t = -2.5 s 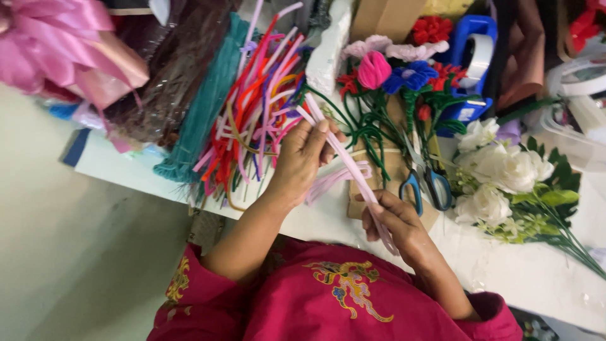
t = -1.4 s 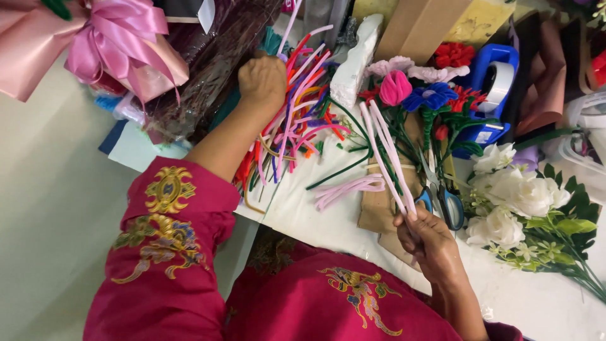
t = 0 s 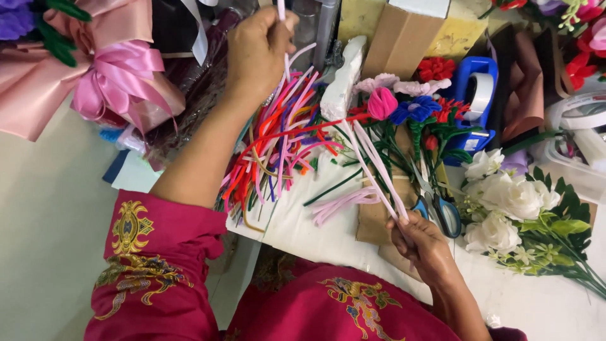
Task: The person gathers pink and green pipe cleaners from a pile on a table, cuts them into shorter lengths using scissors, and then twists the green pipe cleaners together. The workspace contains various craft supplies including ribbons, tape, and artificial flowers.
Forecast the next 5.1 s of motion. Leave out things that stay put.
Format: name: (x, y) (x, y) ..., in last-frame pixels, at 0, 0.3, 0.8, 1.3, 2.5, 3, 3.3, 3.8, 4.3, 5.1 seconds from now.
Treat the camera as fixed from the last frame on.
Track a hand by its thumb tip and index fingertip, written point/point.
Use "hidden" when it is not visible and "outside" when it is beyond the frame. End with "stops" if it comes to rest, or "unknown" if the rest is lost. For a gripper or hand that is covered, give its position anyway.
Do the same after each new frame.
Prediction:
bunch of long pink pipe cleaners: (382, 185) (381, 181) (384, 173) (399, 164) (356, 183) (355, 189) (363, 196) (373, 205) (372, 203) (370, 197)
single pink pipe cleaner: (283, 28) (318, 36) (314, 60) (262, 32) (351, 152) hidden hidden hidden hidden hidden
left hand: (285, 23)/(297, 22) (309, 75)/(312, 79) (294, 106)/(287, 108) (268, 67)/(280, 63) (351, 171)/(366, 158) (352, 172)/(368, 171) (363, 178)/(379, 180) (381, 189)/(401, 192) (380, 186)/(395, 196) (383, 185)/(388, 213)
right hand: (401, 218)/(387, 228) (400, 216)/(385, 225) (401, 216)/(387, 225) (417, 209)/(403, 217) (377, 217)/(371, 233) (374, 228)/(371, 244) (399, 196)/(388, 191) (374, 143)/(362, 133) (373, 148)/(363, 145) (368, 154)/(366, 151)

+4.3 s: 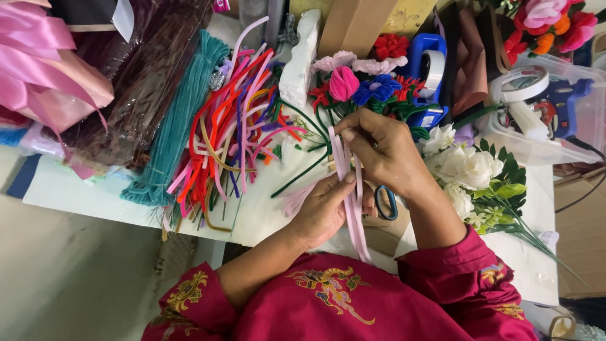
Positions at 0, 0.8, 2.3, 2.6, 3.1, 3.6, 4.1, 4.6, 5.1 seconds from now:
bunch of long pink pipe cleaners: (349, 192) (349, 188) (361, 191) (356, 193) (328, 173) (299, 150) (283, 157) (295, 164) (322, 187)
left hand: (356, 174)/(371, 182) (363, 174)/(370, 203) (362, 180)/(379, 206) (366, 183)/(373, 210) (324, 151)/(336, 167) (323, 155)/(326, 161) (299, 155)/(303, 154) (313, 168)/(314, 158) (331, 187)/(331, 179)
right hand: (348, 135)/(337, 133) (343, 142)/(340, 139) (350, 139)/(335, 135) (347, 130)/(326, 130) (365, 140)/(355, 98) (345, 190)/(344, 207) (358, 203)/(354, 200) (395, 201)/(385, 195) (331, 132)/(332, 147)

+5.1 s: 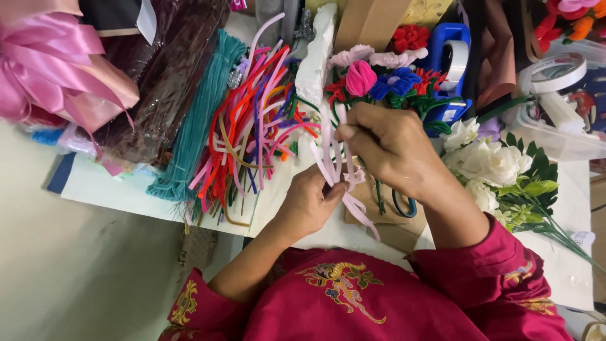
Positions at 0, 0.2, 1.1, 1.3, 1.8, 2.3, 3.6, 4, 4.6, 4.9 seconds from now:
bunch of long pink pipe cleaners: (335, 183) (335, 184) (286, 156) (285, 157) (282, 155) (293, 151) (316, 159) (322, 173) (325, 178) (327, 179)
blue-handled scissors: (403, 202) (403, 202) (412, 169) (414, 169) (430, 199) (433, 214) (358, 205) (355, 201) (355, 207) (357, 207)
left hand: (345, 182)/(345, 174) (345, 183)/(343, 178) (304, 153)/(302, 143) (303, 154)/(301, 145) (301, 153)/(298, 145) (307, 149)/(304, 141) (335, 156)/(329, 149) (340, 174)/(334, 166) (344, 183)/(338, 169) (346, 185)/(343, 174)
right hand: (344, 127)/(345, 142) (342, 124)/(343, 138) (407, 198)/(426, 187) (414, 200)/(429, 185) (446, 228)/(447, 209) (442, 232)/(434, 229) (355, 222)/(348, 222) (349, 219)/(342, 218) (345, 223)/(351, 227) (343, 223)/(350, 232)

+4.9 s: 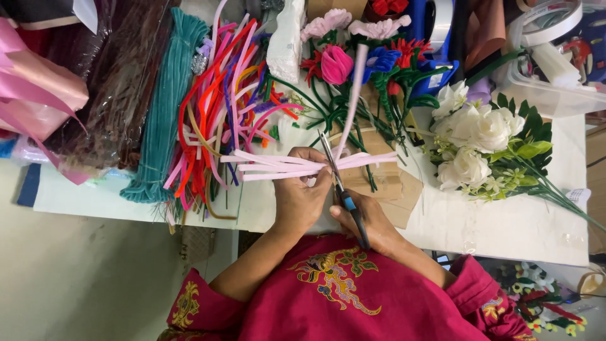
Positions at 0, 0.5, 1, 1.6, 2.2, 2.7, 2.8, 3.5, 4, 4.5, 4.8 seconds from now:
bunch of long pink pipe cleaners: (308, 167) (309, 162) (301, 162) (296, 166) (279, 141) (333, 174) (326, 199) (327, 202) (329, 185) (305, 159) (314, 163)
blue-handled scissors: (343, 192) (343, 187) (340, 190) (334, 192) (372, 182) (422, 176) (420, 175) (398, 166) (390, 162) (390, 155) (386, 148)
folded pink pipe cleaner bundle: (313, 170) (313, 170) (313, 170) (313, 170) (313, 170) (313, 170) (313, 170) (323, 160) (318, 159) (306, 152) hidden
left hand: (328, 171)/(324, 160) (324, 167)/(319, 158) (320, 169)/(311, 158) (311, 175)/(301, 163) (291, 172)/(294, 153) (299, 176)/(313, 160) (295, 180)/(308, 169) (333, 191)/(347, 182) (314, 193)/(334, 179) (289, 167)/(300, 147) (308, 181)/(311, 150)
right hand: (330, 210)/(338, 218) (330, 203)/(347, 221) (327, 208)/(346, 224) (325, 209)/(343, 224) (362, 200)/(368, 212) (406, 187)/(418, 197) (405, 186)/(419, 195) (392, 179)/(420, 171) (383, 171)/(403, 171) (385, 162)/(405, 161) (380, 155)/(404, 150)

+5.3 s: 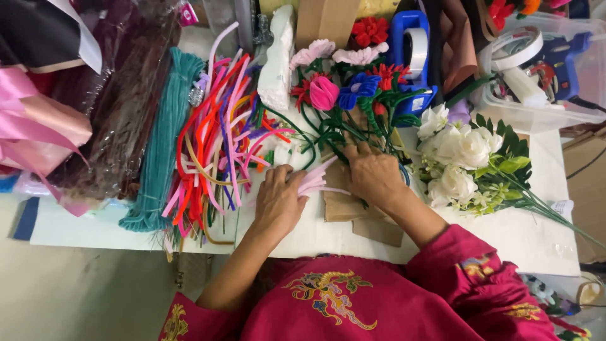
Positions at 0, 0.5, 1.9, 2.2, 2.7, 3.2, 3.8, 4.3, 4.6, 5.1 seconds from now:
bunch of long pink pipe cleaners: (311, 182) (314, 176) (288, 192) stops
green pipe cleaners: (308, 156) (305, 146) (234, 115) (235, 115) (290, 121) (270, 128) (251, 146) (254, 144) (252, 146) (256, 149)
left hand: (304, 199)/(303, 174) (330, 181)/(313, 155) (247, 124)/(255, 104) (250, 119)/(253, 94) (293, 133)/(299, 107) (279, 140)/(267, 101) (265, 150)/(243, 114) (266, 151)/(252, 117) (262, 151)/(244, 117) (267, 150)/(245, 115)
right hand: (343, 166)/(352, 154) (353, 164)/(356, 160) (317, 159)/(316, 154) (333, 135)/(323, 127) (362, 128)/(346, 125) (323, 157)/(318, 144) (306, 134)/(312, 125) (313, 129)/(319, 129) (303, 130)/(310, 126) (340, 108)/(326, 110)

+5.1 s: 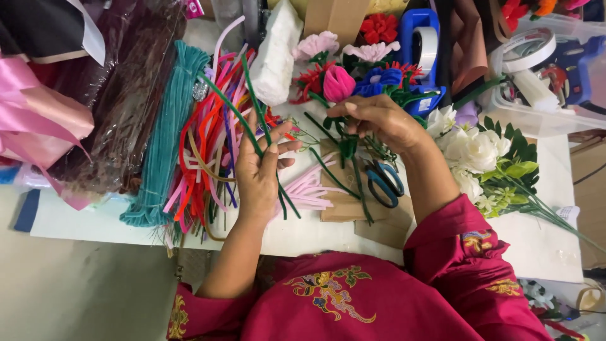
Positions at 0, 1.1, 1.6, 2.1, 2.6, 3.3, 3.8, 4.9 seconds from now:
blue-handled scissors: (379, 176) (379, 176) (379, 176) (381, 154) (384, 159) (389, 166) hidden hidden
green pipe cleaners: (261, 147) (343, 146) (314, 135) (308, 136) (297, 134) (316, 170) (289, 162) (217, 161)
pink pipe cleaner tulip: (338, 83) (343, 77) (324, 102) (325, 101) (324, 104) (305, 132) stops
white foam block: (276, 53) (276, 53) (276, 53) (276, 53) (276, 53) (276, 53) (276, 53) (239, 51)
left hand: (273, 148)/(251, 112) (351, 151)/(353, 125) (328, 130)/(327, 129) (318, 130)/(325, 129) (302, 122)/(311, 120) (328, 174)/(339, 173) (300, 167)/(312, 160) (224, 158)/(237, 149)
right hand: (348, 107)/(333, 109) (390, 88)/(359, 79) (340, 132)/(330, 117) (358, 171)/(366, 150) (385, 178)/(380, 157) (380, 174)/(390, 162) (337, 140)/(333, 109) (272, 96)/(256, 83)

